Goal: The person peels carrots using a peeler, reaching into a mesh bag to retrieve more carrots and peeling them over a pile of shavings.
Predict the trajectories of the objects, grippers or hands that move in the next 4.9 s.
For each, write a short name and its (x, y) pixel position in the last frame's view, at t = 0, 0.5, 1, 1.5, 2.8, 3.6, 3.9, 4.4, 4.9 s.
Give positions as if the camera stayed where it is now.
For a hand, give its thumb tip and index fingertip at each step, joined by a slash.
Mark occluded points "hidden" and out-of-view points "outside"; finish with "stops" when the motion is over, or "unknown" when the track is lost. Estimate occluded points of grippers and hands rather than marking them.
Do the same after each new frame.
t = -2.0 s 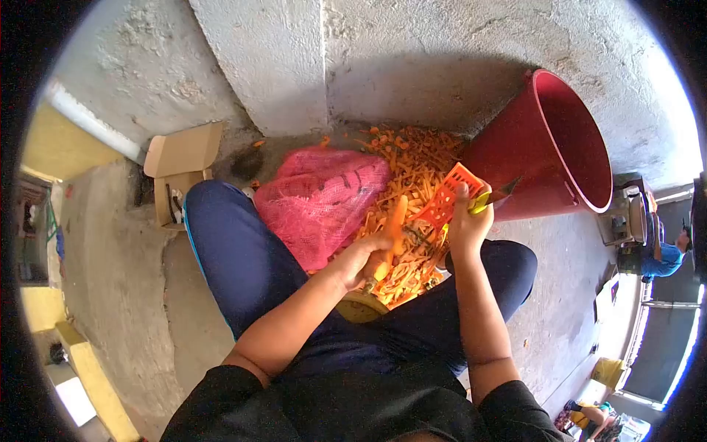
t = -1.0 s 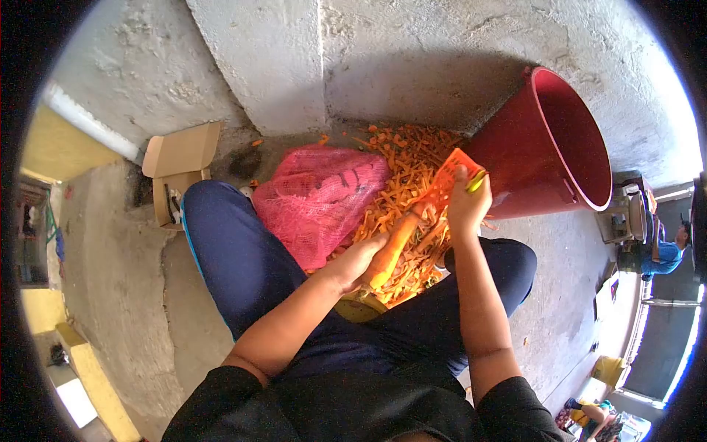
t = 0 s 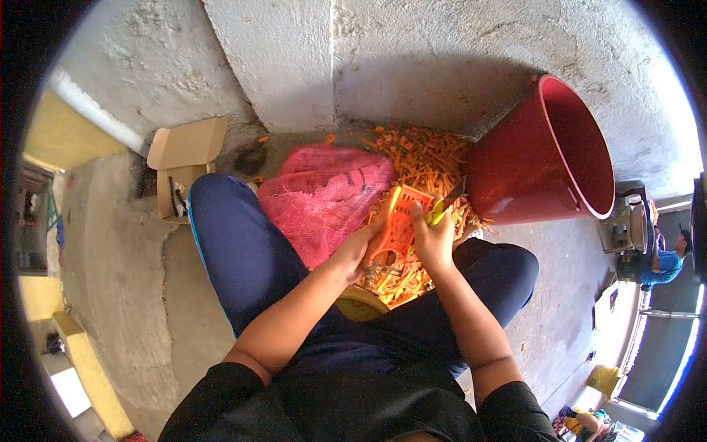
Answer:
slim orange carrot: (381, 224) (386, 254) (378, 243) (394, 251) (378, 259) (380, 231) (378, 230) (385, 238) (388, 241)
orange plastic grater-peeler: (401, 225) (431, 194) (401, 229) (480, 180) (394, 238) (450, 202) (425, 242) (427, 253) (423, 257)
knife with yellow-green handle: (444, 206) (466, 187) (447, 215) (515, 178) (433, 228) (477, 190) (425, 215) (423, 226) (417, 231)
left hand: (381, 219)/(400, 225) (384, 231)/(403, 247) (381, 225)/(400, 229) (386, 235)/(402, 251) (382, 226)/(400, 231) (397, 242)/(393, 222) (394, 232)/(393, 223) (401, 247)/(398, 241) (398, 255)/(389, 244)
right hand: (414, 202)/(417, 200) (446, 180)/(455, 181) (417, 205)/(424, 200) (500, 163)/(505, 168) (404, 216)/(412, 208) (456, 185)/(462, 183) (417, 226)/(422, 215) (412, 234)/(413, 224) (408, 236)/(408, 228)

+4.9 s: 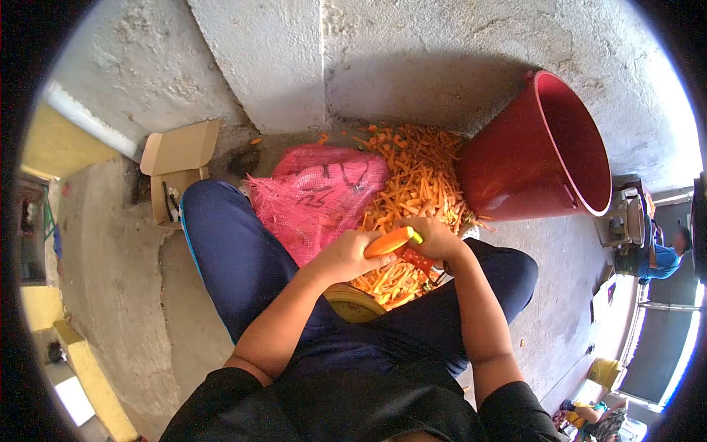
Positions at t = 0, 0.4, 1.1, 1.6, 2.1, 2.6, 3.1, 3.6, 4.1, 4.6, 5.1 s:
slim orange carrot: (381, 245) (380, 240) (387, 231) (381, 222) (373, 221) (370, 218) (372, 226) (373, 229) (378, 234) (387, 247) (441, 223)
orange plastic grater-peeler: (418, 260) (419, 261) (407, 270) (417, 229) (415, 234) (412, 254) (411, 259) (409, 262) (411, 265) (408, 274) (408, 269)
knife with yellow-green handle: (411, 234) (410, 233) (424, 208) (435, 190) (426, 206) (398, 221) (400, 228) (399, 231) (402, 231) hidden hidden
left hand: (392, 260)/(383, 248) (387, 252)/(371, 241) (402, 253)/(397, 231) (362, 230)/(378, 209) (380, 238)/(374, 220) (379, 230)/(365, 218) (378, 237)/(368, 220) (372, 239)/(365, 225) (381, 248)/(374, 235) (388, 260)/(386, 241) (434, 218)/(439, 218)
right hand: (402, 239)/(402, 231) (401, 239)/(404, 231) (372, 249)/(367, 242) (422, 200)/(404, 196) (410, 213)/(409, 210) (402, 234)/(397, 221) (401, 235)/(400, 229) (396, 236)/(401, 235) (394, 237)/(399, 236) (387, 255)/(392, 251) (394, 242)/(388, 231)

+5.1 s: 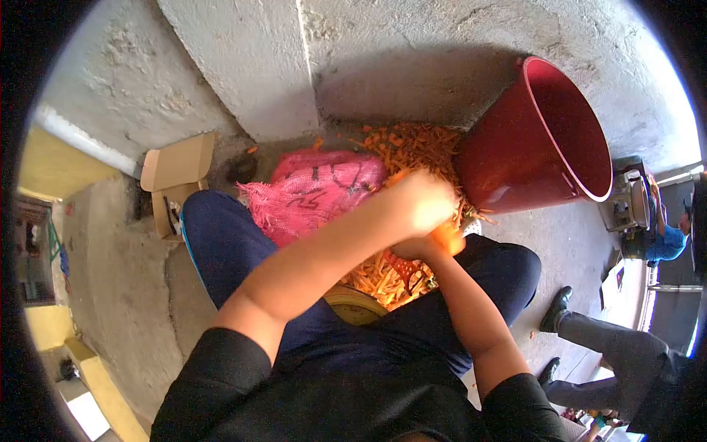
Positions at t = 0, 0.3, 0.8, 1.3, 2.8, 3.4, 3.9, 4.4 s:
slim orange carrot: (433, 221) (593, 85) hidden hidden hidden hidden hidden hidden
orange plastic grater-peeler: (408, 269) (408, 263) (414, 256) (399, 236) (391, 220) (387, 215) stops
knife with yellow-green handle: hidden hidden (388, 224) (374, 206) (371, 201) (366, 198) stops
left hand: (425, 216)/(430, 216) (572, 75)/(588, 49) (243, 211)/(239, 208) (255, 224)/(255, 228) (303, 222)/(305, 226) (290, 222)/(289, 225) (282, 205)/(279, 209) (278, 210)/(275, 213)
right hand: (391, 242)/(386, 232) (391, 238)/(395, 236) (399, 229)/(405, 229) (385, 213)/(390, 209) (386, 202)/(389, 198) (381, 198)/(383, 194) stops

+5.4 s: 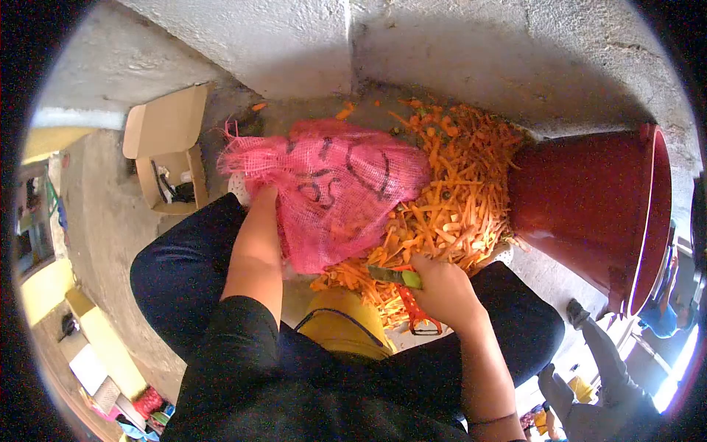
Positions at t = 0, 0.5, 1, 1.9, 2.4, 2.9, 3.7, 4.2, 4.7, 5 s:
thick orange carrot: hidden hidden hidden hidden hidden hidden (273, 341) (358, 356) (376, 351) (380, 339)
orange plastic grater-peeler: (416, 305) (414, 306) (413, 305) (410, 302) (409, 302) (410, 309) (413, 341) (467, 345) (456, 339) (462, 338)
knife with yellow-green handle: (399, 276) (395, 279) (394, 280) (393, 282) (393, 283) (392, 284) (425, 310) (505, 324) (493, 320) (498, 321)
pink mesh bag: (335, 190) (334, 190) (336, 189) (337, 188) (336, 191) (335, 193) (315, 244) stops
left hand: (280, 180)/(274, 180) (280, 177)/(273, 176) (297, 158)/(289, 155) (318, 199)/(310, 191) (325, 207)/(318, 196) (310, 223)/(306, 209) (254, 359)/(265, 321) (344, 355)/(382, 346) (381, 354)/(397, 337) (394, 354)/(399, 323)
right hand: (418, 284)/(421, 273) (414, 285)/(419, 274) (414, 285)/(418, 275) (412, 287)/(415, 273) (413, 288)/(417, 275) (413, 291)/(416, 277) (418, 325)/(421, 310) (483, 321)/(470, 312) (465, 318)/(457, 305) (471, 317)/(464, 310)

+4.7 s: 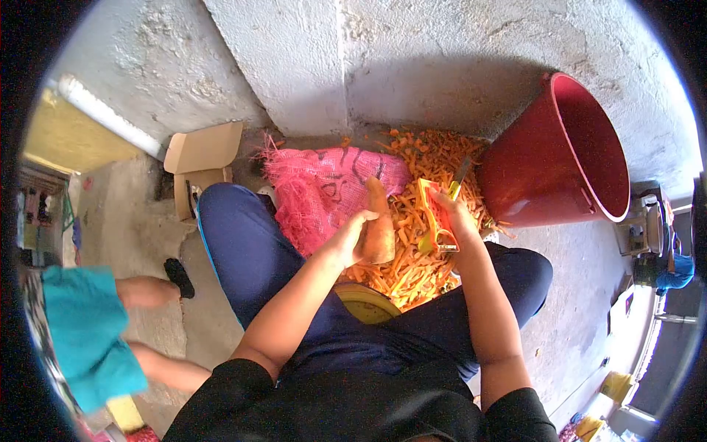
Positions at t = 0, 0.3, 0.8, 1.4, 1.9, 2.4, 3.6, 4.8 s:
thick orange carrot: (378, 224) (380, 218) (393, 224) (395, 227) (392, 233) (396, 232) (389, 242) (396, 247)
orange plastic grater-peeler: (436, 215) (439, 211) (433, 206) (413, 210) (404, 212) (453, 179) (399, 219) (408, 209)
knife with yellow-green handle: (454, 189) (457, 186) (457, 188) (446, 191) (431, 200) (489, 171) (433, 206) (440, 196)
left hand: (380, 213)/(392, 217) (390, 217)/(393, 213) (392, 209)/(405, 212) (394, 208)/(410, 212) (387, 205)/(406, 208) (394, 217)/(408, 225) (390, 213)/(408, 220) (397, 220)/(415, 227)
right hand: (432, 188)/(426, 186) (435, 185)/(430, 185) (436, 184)/(432, 178) (417, 189)/(417, 183) (405, 197)/(410, 188) (459, 164)/(462, 160) (401, 206)/(406, 195) (414, 192)/(424, 183)

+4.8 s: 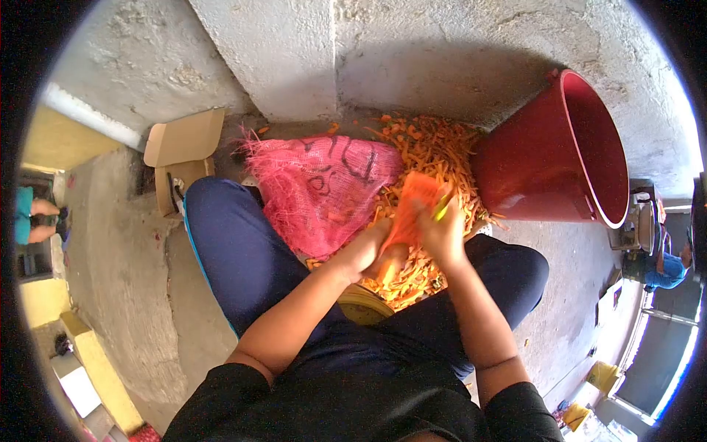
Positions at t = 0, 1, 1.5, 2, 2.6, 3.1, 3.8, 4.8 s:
thick orange carrot: (392, 254) (398, 255) (381, 239) (397, 252) (389, 256) (395, 260) (385, 252) (392, 254)
orange plastic grater-peeler: (408, 218) (462, 180) (397, 234) (483, 178) (403, 232) (501, 173) (459, 188) (453, 193)
knife with yellow-green handle: (444, 206) (495, 176) (436, 227) (516, 176) (440, 223) (530, 178) (496, 184) (498, 188)
left hand: (394, 225)/(412, 232) (395, 233)/(413, 248) (383, 218)/(403, 223) (390, 233)/(406, 243) (389, 224)/(408, 231) (395, 241)/(409, 251) (383, 223)/(404, 252) (384, 228)/(411, 244)
right hand: (415, 200)/(426, 190) (469, 165)/(479, 161) (398, 219)/(406, 209) (493, 160)/(495, 159) (405, 216)/(415, 203) (511, 158)/(516, 156) (464, 172)/(468, 166) (462, 178)/(462, 167)

